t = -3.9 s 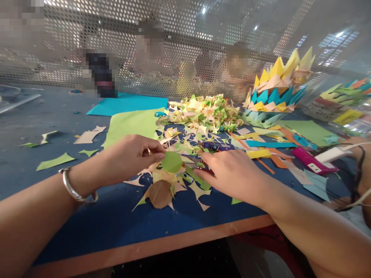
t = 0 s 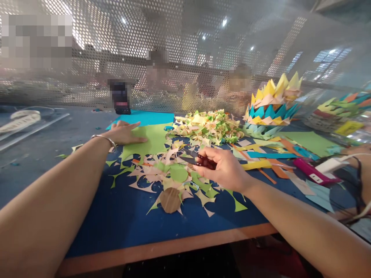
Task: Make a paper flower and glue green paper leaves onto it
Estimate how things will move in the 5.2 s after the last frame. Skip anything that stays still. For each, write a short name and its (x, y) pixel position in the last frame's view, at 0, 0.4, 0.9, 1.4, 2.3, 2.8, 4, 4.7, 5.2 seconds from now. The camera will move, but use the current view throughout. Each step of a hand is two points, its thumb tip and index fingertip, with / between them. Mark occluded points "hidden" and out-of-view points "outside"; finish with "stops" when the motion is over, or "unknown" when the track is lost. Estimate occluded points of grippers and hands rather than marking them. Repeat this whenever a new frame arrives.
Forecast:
small red-handled snips: (201, 161) (202, 160) (202, 155) (205, 147) (210, 145) (203, 148) (201, 156) (205, 148) (206, 146)
large light green paper sheet: (146, 141) (147, 136) (134, 105) (149, 109) (214, 125) (198, 123) (184, 141) (187, 133) (188, 137)
small brown cardboard circle: hidden hidden hidden (195, 153) hidden hidden (187, 159) (190, 148) (194, 151)
left hand: (150, 137)/(140, 123) (151, 128)/(141, 123) (108, 101)/(112, 99) unknown
right hand: (193, 172)/(203, 168) (193, 170)/(205, 168) (194, 166)/(203, 166) (198, 155)/(203, 158) (199, 153)/(208, 155) (192, 160)/(196, 149) (192, 170)/(190, 154) (196, 155)/(204, 158) (198, 153)/(207, 159)

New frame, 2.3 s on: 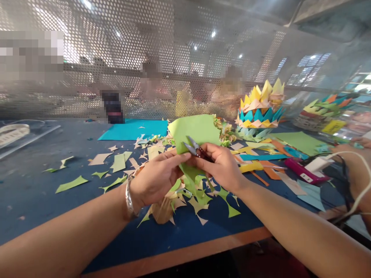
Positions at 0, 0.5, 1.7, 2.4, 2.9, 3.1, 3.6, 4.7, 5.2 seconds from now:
small red-handled snips: (199, 151) (192, 155) (191, 163) (195, 155) (195, 153) (193, 153) (187, 156) stops
large light green paper sheet: (194, 135) (184, 132) (174, 148) (174, 141) (176, 144) (175, 141) (159, 136) (167, 141) (168, 135)
small brown cardboard circle: hidden hidden (177, 167) (178, 157) (183, 159) (178, 157) (172, 148) (178, 153) (177, 156)
left hand: (193, 156)/(198, 157) (190, 158)/(192, 156) (183, 166)/(190, 163) (183, 153)/(182, 158) (187, 158)/(178, 173) (183, 155)/(182, 157) (175, 148)/(172, 148) (180, 152)/(179, 156) (181, 153)/(182, 155)
right hand: (186, 161)/(197, 161) (181, 168)/(187, 156) (183, 177)/(181, 161) (185, 162)/(195, 165) (187, 160)/(197, 165) (185, 160)/(194, 164) (185, 159)/(195, 170) (187, 155)/(200, 171) (187, 157)/(202, 171)

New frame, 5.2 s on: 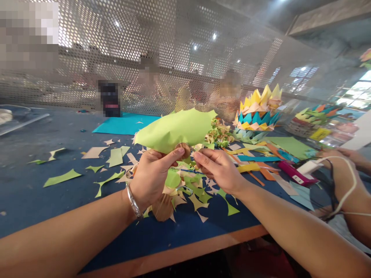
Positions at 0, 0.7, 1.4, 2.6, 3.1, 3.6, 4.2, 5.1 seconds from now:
large light green paper sheet: (175, 130) (187, 132) (194, 135) (185, 138) (194, 141) stops
left hand: (187, 148)/(187, 151) (189, 150)/(187, 149) (188, 149)/(175, 136) (189, 150)/(174, 139) (191, 150)/(187, 148) (190, 150)/(187, 150) (190, 150)/(186, 153) (188, 153)/(185, 153)

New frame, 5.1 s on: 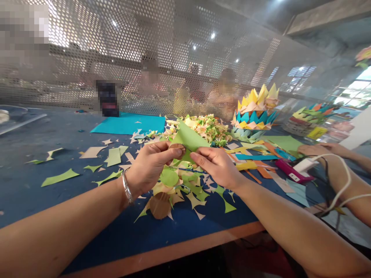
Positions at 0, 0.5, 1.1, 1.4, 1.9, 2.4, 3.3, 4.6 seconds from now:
large light green paper sheet: (190, 140) (192, 138) (195, 137) (195, 138) (196, 141) (189, 140) (178, 144) (187, 145)
small brown cardboard circle: (177, 151) (178, 152) (178, 152) (177, 153) (176, 156) (176, 158) (177, 163) (183, 154)
left hand: (184, 152)/(182, 152) (188, 155)/(187, 152) (186, 157)/(183, 159) (183, 159)/(182, 162) (180, 161)/(182, 165) (178, 164)/(178, 170) (182, 173)/(185, 176) (191, 152)/(185, 154)
right hand: (189, 155)/(207, 166) (189, 155)/(208, 167) (188, 158)/(208, 168) (188, 161)/(208, 169) (187, 163)/(205, 170) (187, 165)/(203, 172) (183, 169)/(190, 169) (191, 156)/(201, 168)

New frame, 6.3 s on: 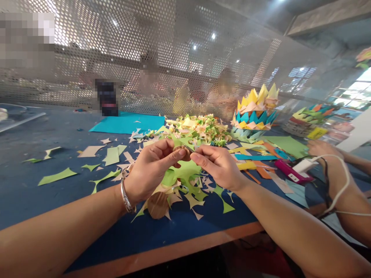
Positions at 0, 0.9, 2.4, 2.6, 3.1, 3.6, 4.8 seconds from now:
small red-handled snips: (191, 151) (194, 153) (196, 157) (197, 158) (197, 157) (196, 159) (202, 155)
left hand: (189, 152)/(182, 154) (188, 154)/(185, 160) (187, 161)/(186, 163) (188, 162)/(187, 163) (188, 162)/(184, 166) (189, 164)/(182, 169) (186, 179)/(191, 183)
right hand: (189, 156)/(202, 168) (189, 159)/(205, 168) (190, 161)/(203, 169) (191, 161)/(205, 170) (191, 163)/(204, 170) (190, 164)/(205, 171) (187, 162)/(204, 164)

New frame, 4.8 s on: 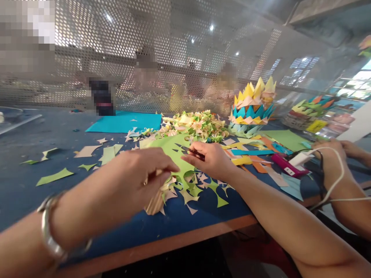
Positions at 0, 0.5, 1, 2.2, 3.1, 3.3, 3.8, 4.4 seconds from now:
small red-handled snips: (192, 152) (187, 164) (192, 164) (184, 167) (184, 183) stops
light green paper circle: hidden hidden hidden (161, 148) (171, 159) stops
right hand: (180, 159)/(197, 161) (175, 169)/(191, 169) (178, 169)/(192, 168) (175, 173)/(191, 173) (179, 164)/(179, 161) (180, 163)/(177, 159) (179, 162)/(183, 167) (180, 160)/(185, 166)

